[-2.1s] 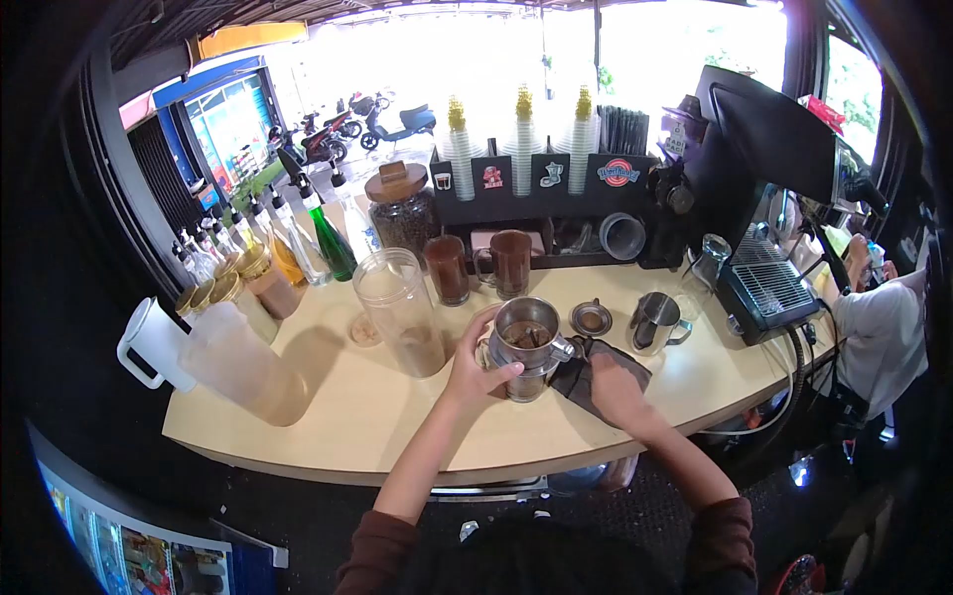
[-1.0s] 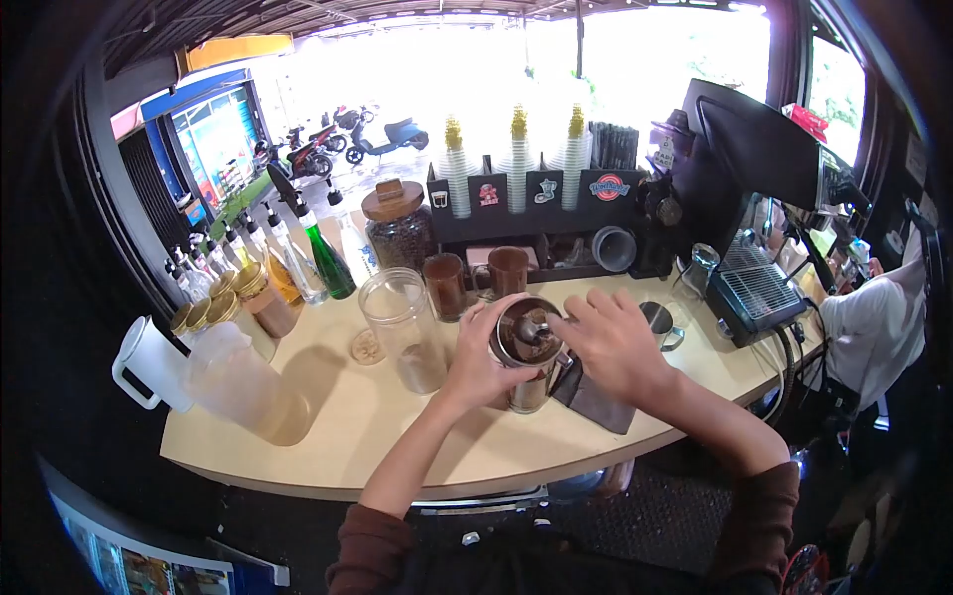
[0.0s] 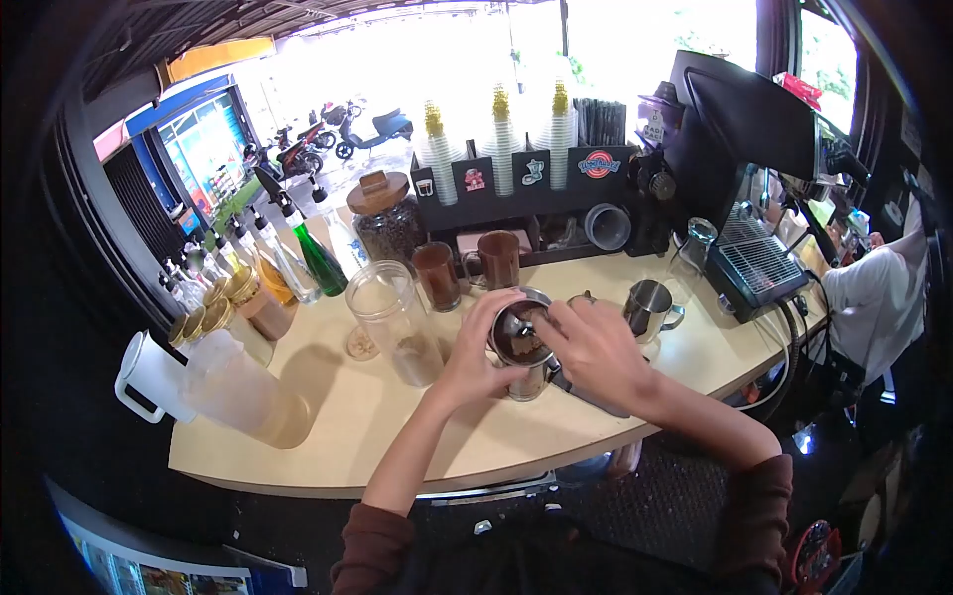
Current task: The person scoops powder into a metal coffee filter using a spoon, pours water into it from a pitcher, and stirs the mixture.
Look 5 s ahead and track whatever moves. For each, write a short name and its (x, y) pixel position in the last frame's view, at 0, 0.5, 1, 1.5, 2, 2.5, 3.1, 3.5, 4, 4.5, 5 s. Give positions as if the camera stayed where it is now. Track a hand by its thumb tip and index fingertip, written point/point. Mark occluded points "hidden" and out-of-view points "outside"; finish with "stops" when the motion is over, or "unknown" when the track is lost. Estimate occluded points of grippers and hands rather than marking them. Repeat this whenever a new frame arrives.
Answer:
left hand: (525, 372)/(524, 298) (527, 370)/(523, 299) (531, 368)/(517, 298) (534, 367)/(518, 298) (532, 366)/(516, 299) (526, 360)/(519, 290) (524, 359)/(520, 286) (517, 361)/(526, 285) (513, 360)/(525, 285) (513, 355)/(522, 286) (526, 355)/(519, 284)
right hand: (560, 348)/(550, 326) (571, 352)/(562, 335) (570, 360)/(554, 344) (563, 354)/(551, 335) (557, 349)/(552, 334) (564, 352)/(553, 341) (554, 341)/(548, 328) (555, 337)/(550, 328) (557, 327)/(554, 322) (549, 332)/(543, 327) (557, 332)/(550, 328)

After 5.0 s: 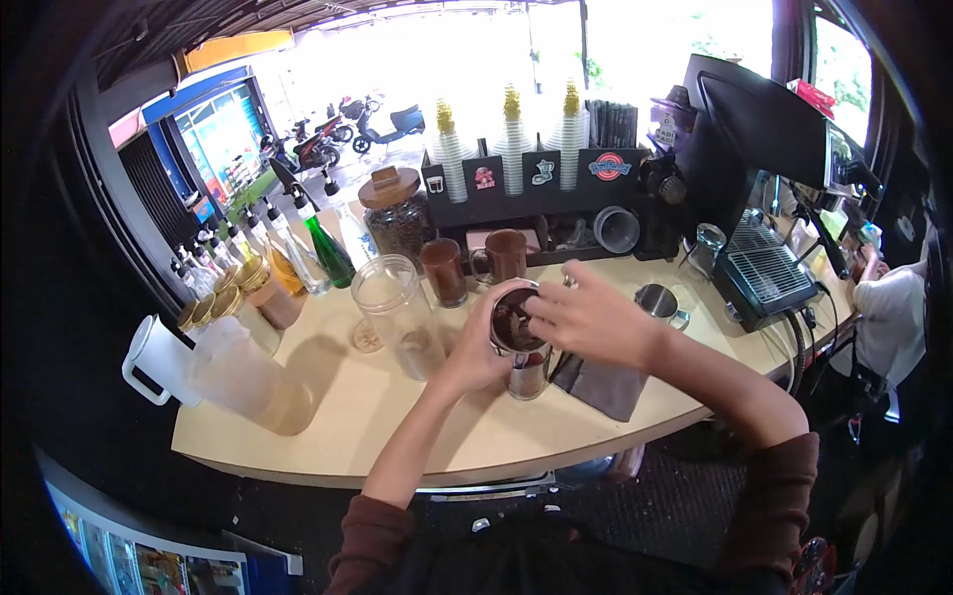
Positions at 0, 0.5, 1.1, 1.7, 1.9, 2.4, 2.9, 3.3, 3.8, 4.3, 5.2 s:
left hand: (526, 353)/(522, 283) (530, 357)/(516, 285) (542, 347)/(493, 298) (544, 344)/(496, 291) (539, 345)/(494, 290) (520, 352)/(509, 281) (511, 356)/(514, 286) (511, 358)/(517, 284) (514, 357)/(518, 284) (515, 355)/(519, 285) (523, 356)/(513, 286)
right hand: (557, 332)/(549, 327) (557, 320)/(545, 318) (568, 328)/(561, 312) (563, 340)/(548, 318) (563, 341)/(551, 320) (574, 339)/(555, 321) (563, 324)/(555, 317) (561, 326)/(557, 322) (560, 314)/(560, 308) (563, 323)/(558, 317) (571, 327)/(550, 315)

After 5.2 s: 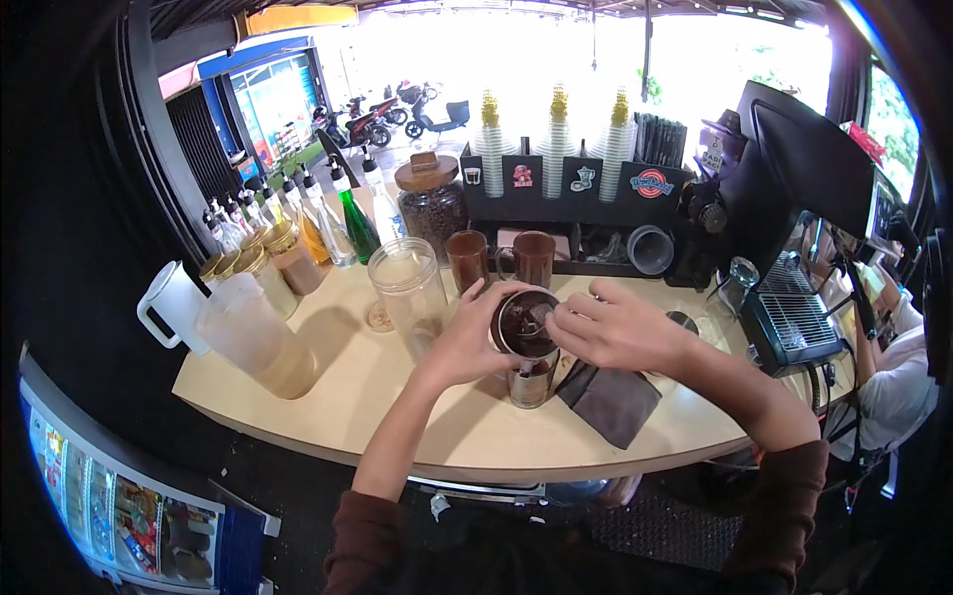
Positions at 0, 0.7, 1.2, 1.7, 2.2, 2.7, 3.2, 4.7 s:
metal coffee filter: (527, 324) (521, 320) (515, 315) (516, 314) (514, 307) (512, 309) (515, 313) (531, 336)
left hand: (528, 362)/(529, 288) (547, 354)/(501, 294) (536, 345)/(490, 287) (539, 346)/(493, 289) (533, 335)/(492, 284) (532, 340)/(486, 287) (534, 341)/(485, 291) (532, 366)/(518, 299)
right hand: (582, 340)/(562, 324) (566, 340)/(560, 320) (565, 353)/(550, 325) (560, 355)/(549, 327) (555, 359)/(550, 338) (554, 362)/(555, 349) (556, 360)/(547, 331) (565, 311)/(566, 301)

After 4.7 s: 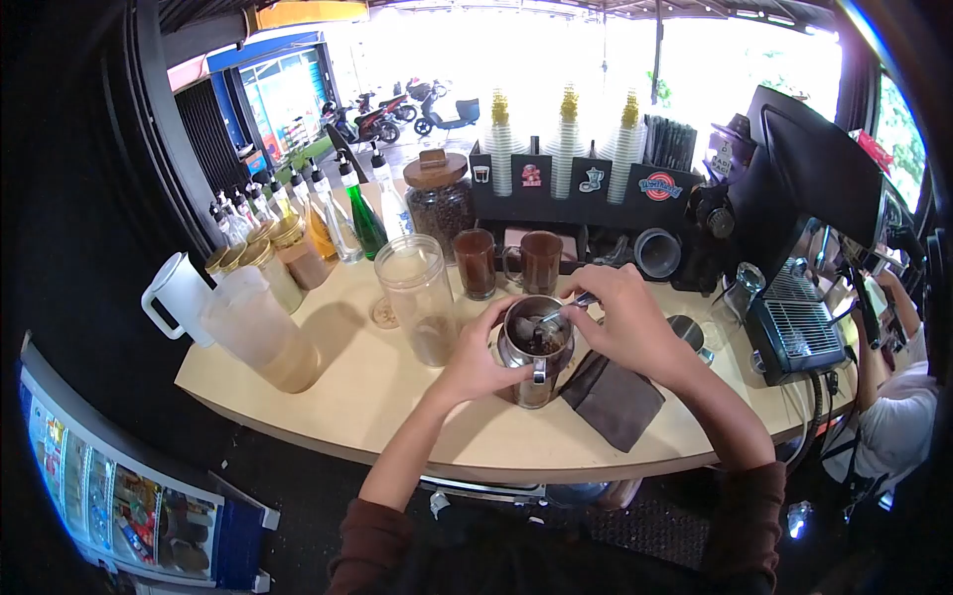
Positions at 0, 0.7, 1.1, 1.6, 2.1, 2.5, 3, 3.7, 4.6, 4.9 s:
metal spoon: (560, 311) (536, 315) (516, 306) (487, 312) (488, 309) (485, 308) (486, 309) (454, 303) (462, 306) (466, 308)
small steel pitcher: (685, 336) (685, 336) (679, 349) (670, 343) (615, 283) (581, 283) (575, 280) (573, 268) (591, 260) (594, 262)
left hand: (536, 366)/(524, 299) (534, 319)/(535, 312) (509, 311)/(510, 306) (477, 311)/(475, 303) (479, 308)/(477, 301) (475, 307)/(475, 301) (477, 306)/(478, 301) (445, 303)/(441, 294) (451, 304)/(449, 297) (456, 306)/(454, 298)
right hand: (571, 312)/(573, 302) (662, 317)/(664, 293) (703, 356)/(696, 369) (706, 323)/(704, 345) (643, 244)/(669, 267) (595, 240)/(637, 255) (585, 240)/(629, 251) (583, 227)/(629, 241) (600, 219)/(644, 233) (604, 220)/(648, 233)

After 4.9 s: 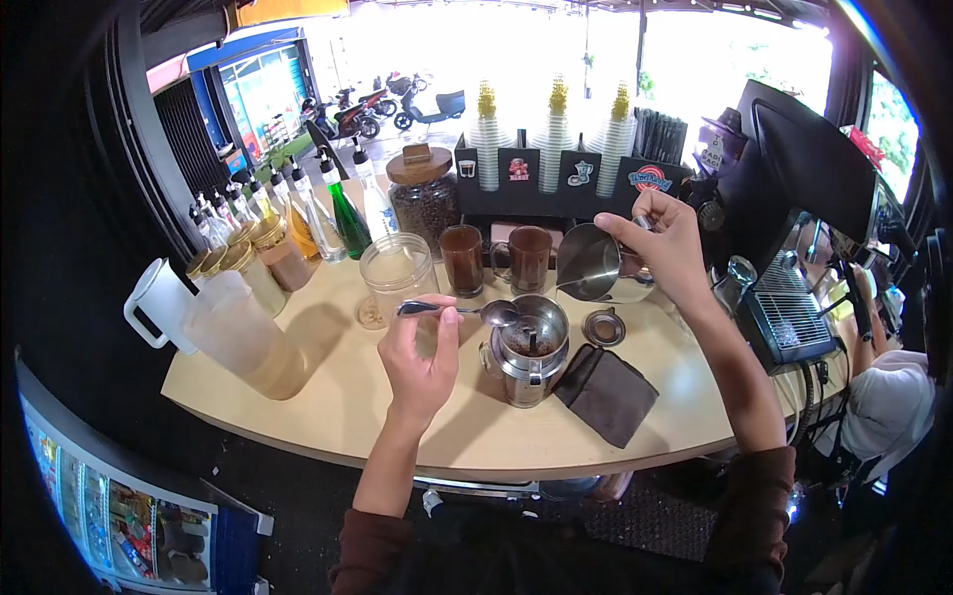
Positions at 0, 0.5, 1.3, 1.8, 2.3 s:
metal spoon: (459, 311) (477, 316) (480, 316) (502, 319) (579, 343)
small steel pitcher: (594, 262) (572, 272) (674, 334) (673, 354) (704, 365)
left hand: (448, 309)/(446, 301) (468, 316)/(464, 308) (471, 317)/(468, 307) (492, 323)/(491, 315) (572, 356)/(578, 345)
right hand: (602, 217)/(646, 230) (578, 225)/(627, 233) (691, 297)/(708, 317) (705, 333)/(699, 347) (592, 359)/(581, 336)

